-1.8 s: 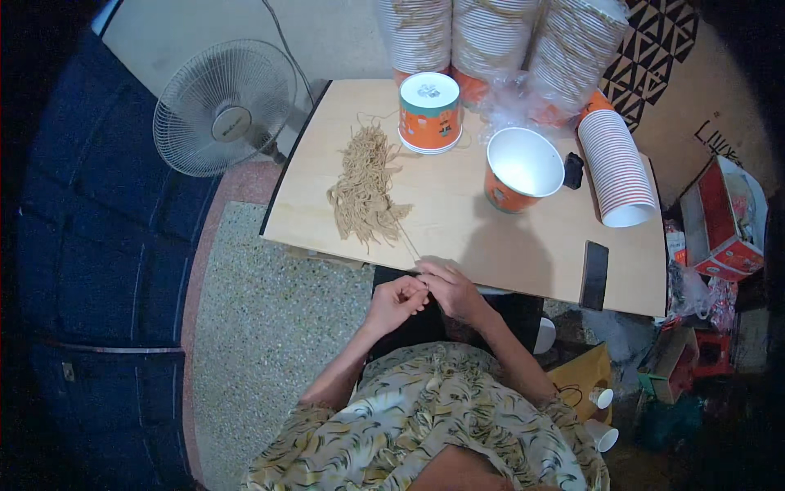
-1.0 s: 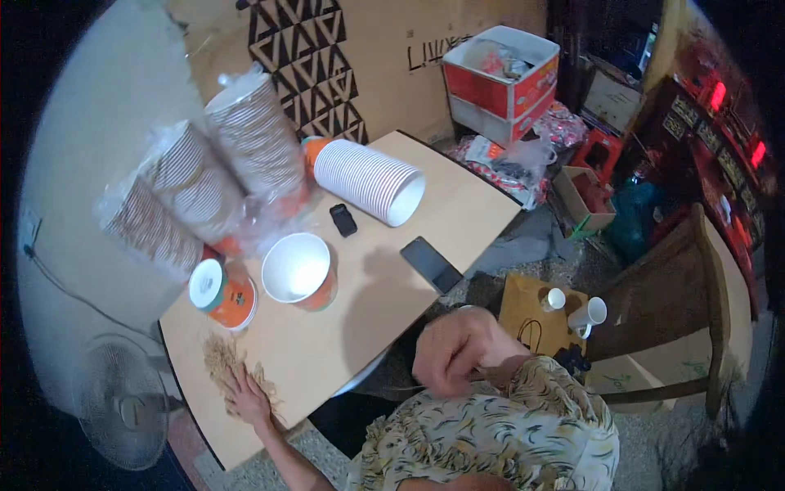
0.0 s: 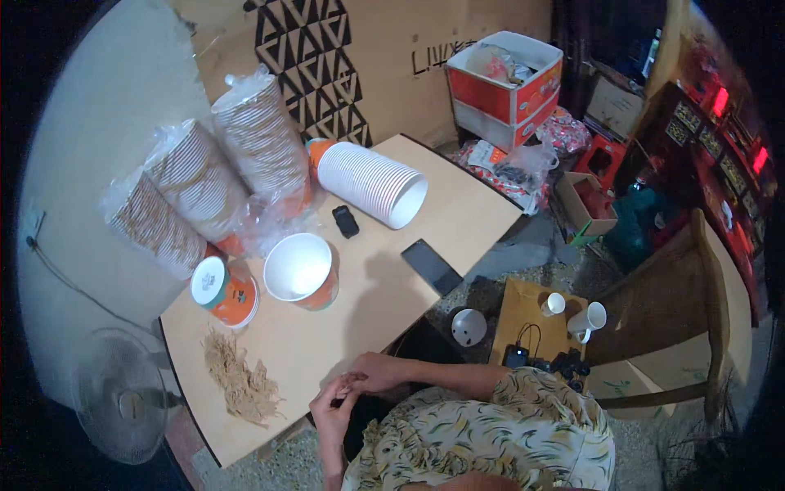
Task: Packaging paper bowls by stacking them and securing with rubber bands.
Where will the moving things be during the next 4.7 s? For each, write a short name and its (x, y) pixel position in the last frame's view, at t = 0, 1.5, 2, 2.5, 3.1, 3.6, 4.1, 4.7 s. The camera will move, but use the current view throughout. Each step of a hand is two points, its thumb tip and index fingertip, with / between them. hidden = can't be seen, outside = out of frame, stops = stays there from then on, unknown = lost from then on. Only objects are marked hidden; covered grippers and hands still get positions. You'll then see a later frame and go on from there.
orange paper bowl with white interior: (302, 271) (302, 271) (302, 271) (297, 272) (321, 303) (295, 329) (280, 340) (281, 340)
single strand of tan twine: hidden (385, 376) (434, 243) (385, 292) (372, 326) (351, 338) (317, 338) (318, 337)
left hand: (358, 395)/(346, 377) (356, 398)/(359, 398) (373, 373)/(374, 372) (328, 303)/(325, 286) (334, 343)/(330, 324) (305, 349)/(296, 333) (309, 346)/(293, 332) (317, 347)/(303, 328)
right hand: (352, 391)/(351, 383) (375, 391)/(377, 390) (529, 80)/(527, 84) (359, 328)/(360, 326) (368, 327)/(369, 330) (351, 341)/(354, 341) (322, 341)/(322, 337) (322, 339)/(321, 335)

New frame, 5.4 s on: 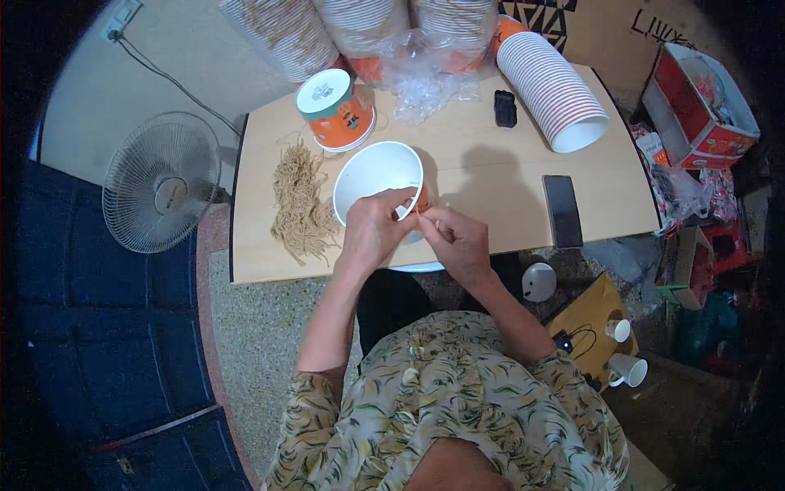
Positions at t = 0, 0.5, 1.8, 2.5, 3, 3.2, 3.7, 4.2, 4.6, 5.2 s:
orange paper bowl with white interior: (381, 187) (389, 188) (395, 192) (392, 190) (398, 192) (404, 192) (398, 187) (405, 186) (388, 202) (392, 202)
single strand of tan twine: (421, 216) (442, 210) (468, 226) (439, 224) (444, 221) (448, 219) (447, 209) (450, 202) (474, 211) (445, 212)
left hand: (420, 217)/(418, 194) (434, 223)/(424, 199) (423, 236)/(419, 217) (419, 228)/(421, 204) (436, 236)/(437, 225) (443, 233)/(440, 225) (440, 215)/(436, 214) (445, 225)/(434, 219) (437, 224)/(424, 218) (426, 218)/(430, 205)
right hand: (425, 221)/(426, 216) (444, 211)/(447, 209) (462, 243)/(463, 243) (435, 227)/(438, 227) (443, 226)/(445, 226) (445, 223)/(450, 225) (455, 214)/(455, 201) (460, 198)/(457, 195) (471, 179)/(464, 178) (451, 205)/(446, 195)

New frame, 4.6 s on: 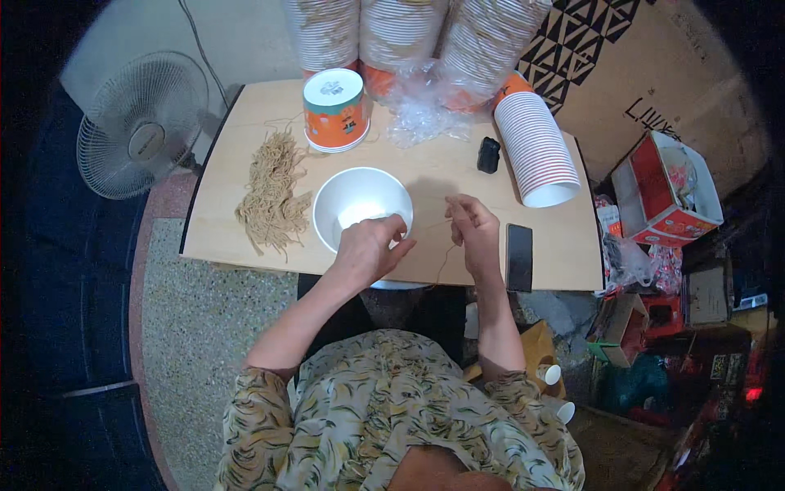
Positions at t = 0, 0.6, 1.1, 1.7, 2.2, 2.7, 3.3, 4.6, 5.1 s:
orange paper bowl with white interior: (363, 212) (367, 214) (362, 215) (353, 217) (346, 223) (337, 225) (344, 224) (350, 225) (352, 225)
single strand of tan twine: (446, 239) (420, 234) (426, 219) (445, 220) (434, 223) (426, 227) (413, 229) (414, 224) (419, 225)
left hand: (410, 243)/(399, 235) (402, 236)/(407, 224) (424, 212)/(426, 211) (439, 213)/(436, 223) (422, 218)/(421, 230) (413, 225)/(412, 229) (402, 232)/(406, 229) (401, 224)/(403, 222) (408, 230)/(410, 225)
right hand: (451, 210)/(444, 207) (426, 229)/(423, 219) (423, 230)/(425, 208) (442, 219)/(440, 214) (441, 226)/(443, 220) (436, 229)/(439, 226) (429, 219)/(423, 224) (422, 240)/(425, 233) (419, 235)/(425, 233)

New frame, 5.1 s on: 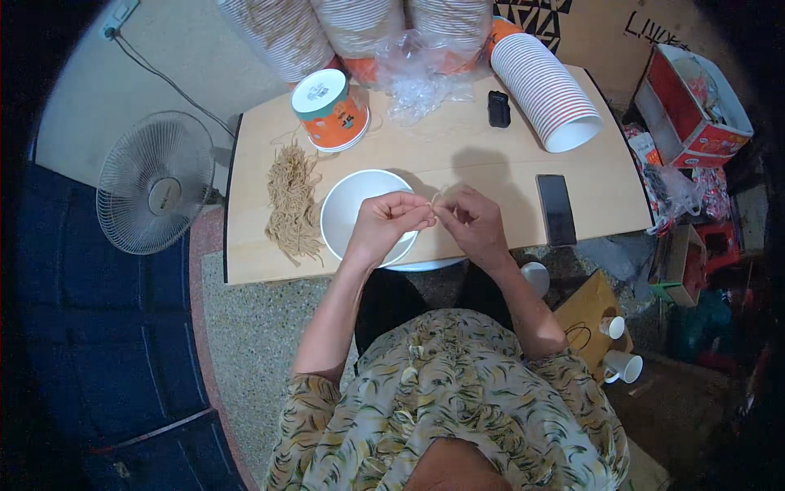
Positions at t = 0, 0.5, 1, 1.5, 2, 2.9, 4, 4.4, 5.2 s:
orange paper bowl with white interior: (368, 218) (367, 218) (369, 220) (369, 219) (368, 220) (369, 220) (364, 221) (370, 226) (380, 183)
single strand of tan twine: (435, 201) (439, 206) (445, 215) (434, 217) (433, 219) (435, 215) (465, 193) (502, 196) (462, 162)
left hand: (425, 209)/(427, 203) (431, 213)/(433, 208) (433, 221)/(434, 216) (427, 222)/(428, 216) (428, 225)/(425, 222) (429, 221)/(429, 212) (430, 223)/(431, 219) (370, 280)/(370, 248) (458, 229)/(463, 225)
right hand: (438, 212)/(443, 208) (439, 212)/(441, 213) (451, 209)/(450, 216) (438, 217)/(435, 213) (437, 221)/(437, 219) (440, 214)/(439, 215) (545, 207)/(548, 215) (568, 195)/(564, 177) (498, 183)/(481, 163)

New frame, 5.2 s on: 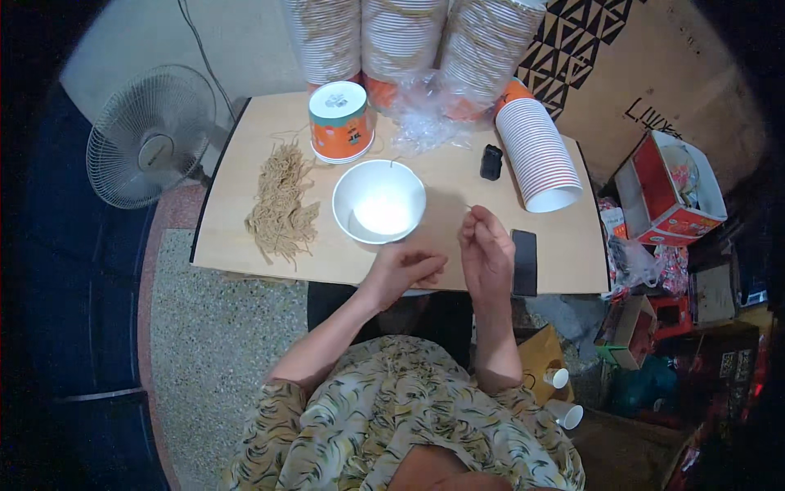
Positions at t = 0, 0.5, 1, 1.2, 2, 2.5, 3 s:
orange paper bowl with white interior: (379, 203) (379, 203) (379, 203) (379, 203) (364, 206) (363, 214) (365, 215)
single strand of tan twine: (459, 204) (407, 256) (407, 289) (405, 291) (372, 200) (373, 222) (383, 227)
left hand: (440, 263)/(443, 260) (424, 299)/(425, 289) (397, 296)/(400, 292) (393, 296)/(396, 293) (356, 239)/(361, 224) (354, 228)/(359, 205) (363, 229)/(370, 209)
right hand: (486, 229)/(474, 208) (420, 275)/(415, 258) (414, 296)/(416, 291) (413, 296)/(415, 292) (381, 216)/(379, 208) (381, 238)/(385, 237) (391, 239)/(395, 237)

